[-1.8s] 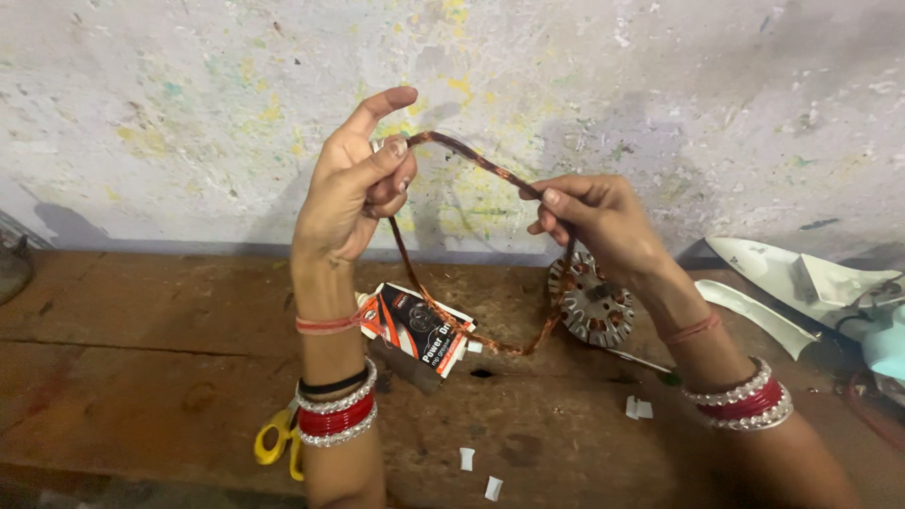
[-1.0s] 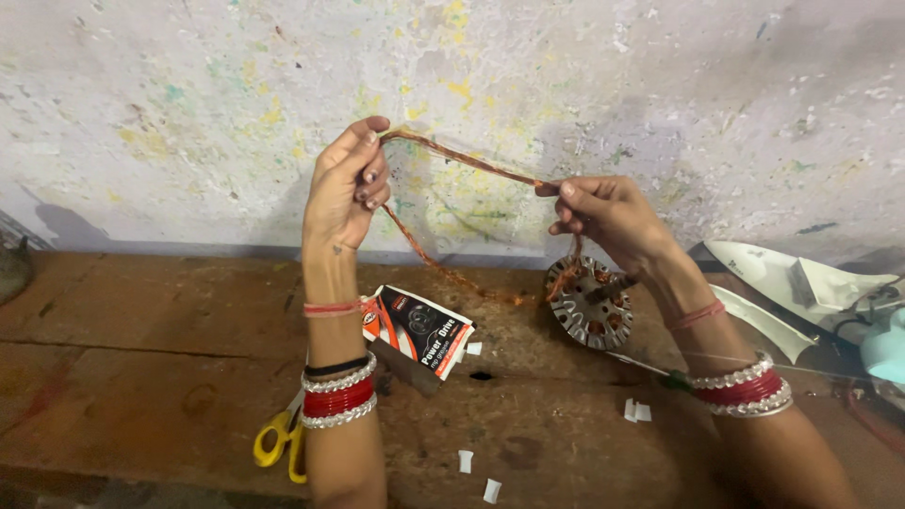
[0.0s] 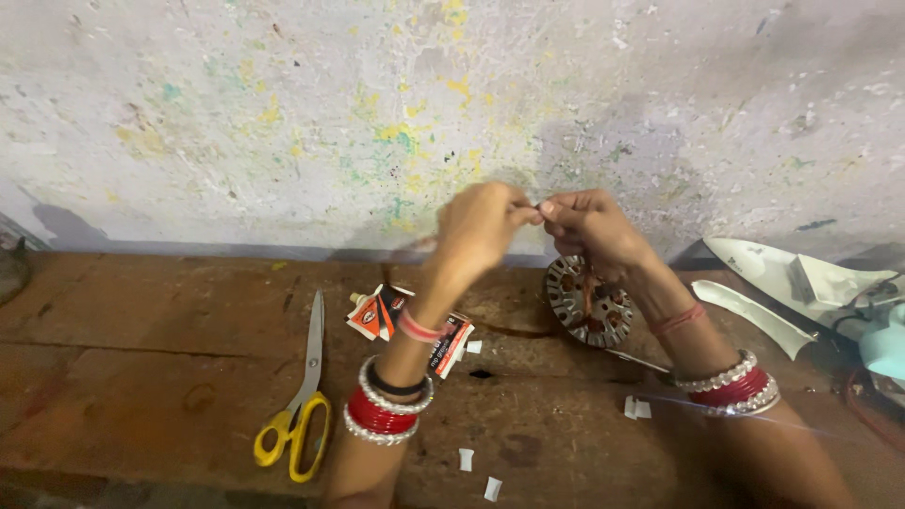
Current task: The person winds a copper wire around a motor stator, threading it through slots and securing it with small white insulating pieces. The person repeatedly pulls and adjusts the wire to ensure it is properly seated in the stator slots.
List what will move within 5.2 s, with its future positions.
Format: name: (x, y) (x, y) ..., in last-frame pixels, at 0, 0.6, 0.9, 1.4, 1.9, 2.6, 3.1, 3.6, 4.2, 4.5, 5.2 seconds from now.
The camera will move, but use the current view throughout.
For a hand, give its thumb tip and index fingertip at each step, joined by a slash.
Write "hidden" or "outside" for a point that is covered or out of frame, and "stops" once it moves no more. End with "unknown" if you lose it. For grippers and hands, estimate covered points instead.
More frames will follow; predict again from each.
copper wire coil: (534, 209) (483, 186) (483, 162) (500, 141) (511, 136) (524, 157) (528, 161) (480, 137) (447, 125) (448, 125) (475, 91)
left hand: (535, 212)/(528, 217) (413, 184)/(414, 203) (375, 147)/(389, 176) (391, 129)/(422, 140) (420, 136)/(439, 144) (509, 168)/(530, 174) (463, 138)/(481, 143) (374, 116)/(394, 120) (325, 111)/(347, 113) (318, 112)/(340, 114) (344, 115)/(365, 119)
right hand: (546, 205)/(537, 223) (567, 181)/(561, 203) (575, 177)/(569, 197) (579, 176)/(575, 189) (573, 181)/(560, 199) (487, 235)/(478, 219) (475, 265)/(480, 301) (461, 303)/(482, 300) (493, 290)/(507, 276) (510, 277)/(517, 258) (524, 248)/(520, 226)

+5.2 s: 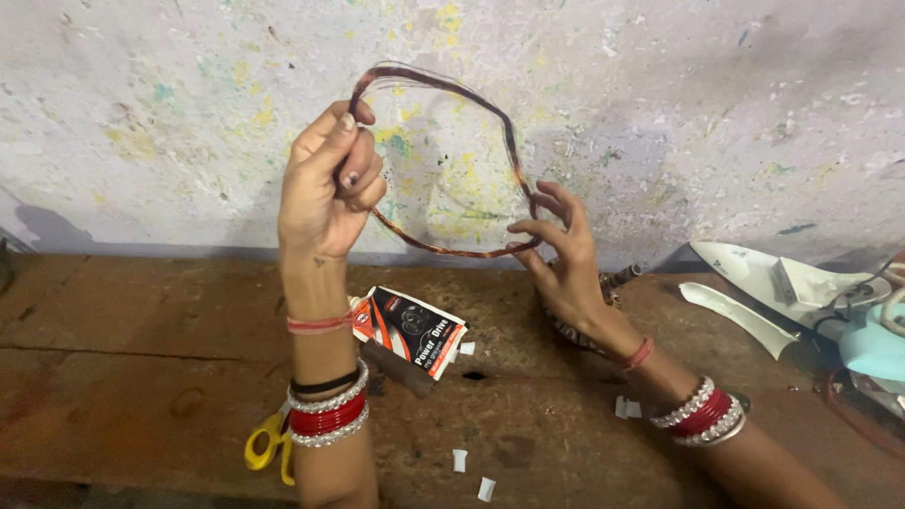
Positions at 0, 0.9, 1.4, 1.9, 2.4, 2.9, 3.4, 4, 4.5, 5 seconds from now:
copper wire coil: (470, 96) (452, 122) (454, 127) (453, 130) (448, 128) (440, 129) (432, 131) (429, 136) (428, 137) (423, 138)
left hand: (343, 117)/(363, 121) (313, 122)/(333, 120) (316, 126)/(336, 125) (310, 129)/(328, 126) (304, 127)/(322, 124) (294, 128)/(312, 126) (282, 129)/(299, 128) (281, 131)/(298, 130) (279, 133)/(294, 132) (274, 132)/(288, 130)
right hand: (516, 250)/(512, 228) (551, 259)/(513, 221) (531, 232)/(502, 238) (526, 278)/(516, 268) (531, 274)/(516, 267) (540, 281)/(520, 266) (543, 279)/(522, 265) (554, 276)/(532, 261) (561, 277)/(536, 261) (562, 273)/(553, 274)

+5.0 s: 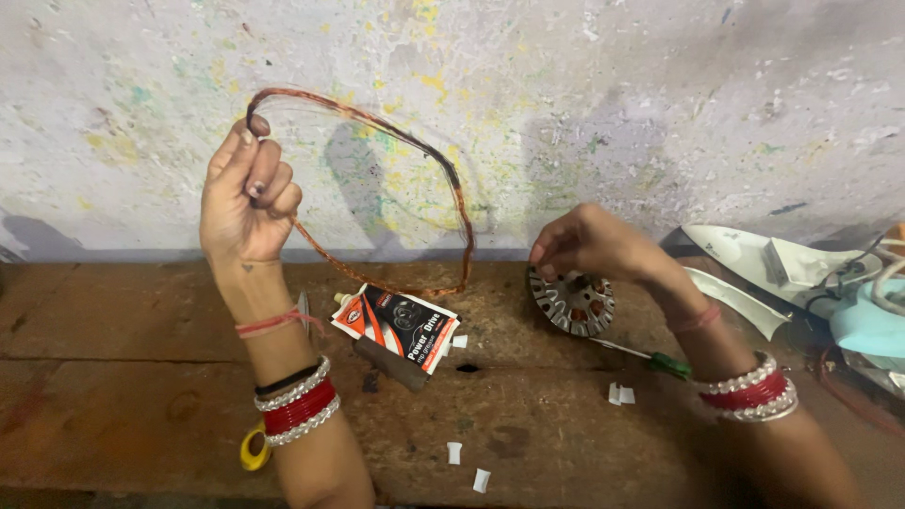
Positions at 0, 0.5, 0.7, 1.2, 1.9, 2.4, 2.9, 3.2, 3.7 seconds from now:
copper wire coil: (399, 134) (401, 137) (397, 138) (406, 141) (415, 148) (422, 141) (417, 139) (415, 138) (421, 143)
left hand: (245, 135)/(259, 132) (249, 137)/(264, 135) (247, 136)/(262, 133) (260, 134)/(274, 133) (272, 132)/(283, 137) (279, 131)/(290, 142) stops
right hand: (548, 264)/(540, 266) (553, 287)/(545, 274) (562, 286)/(552, 275) (553, 290)/(540, 278) (552, 290)/(543, 293) (561, 289)/(553, 252) (566, 233)/(565, 199) (497, 274)/(493, 226) (494, 286)/(474, 259)

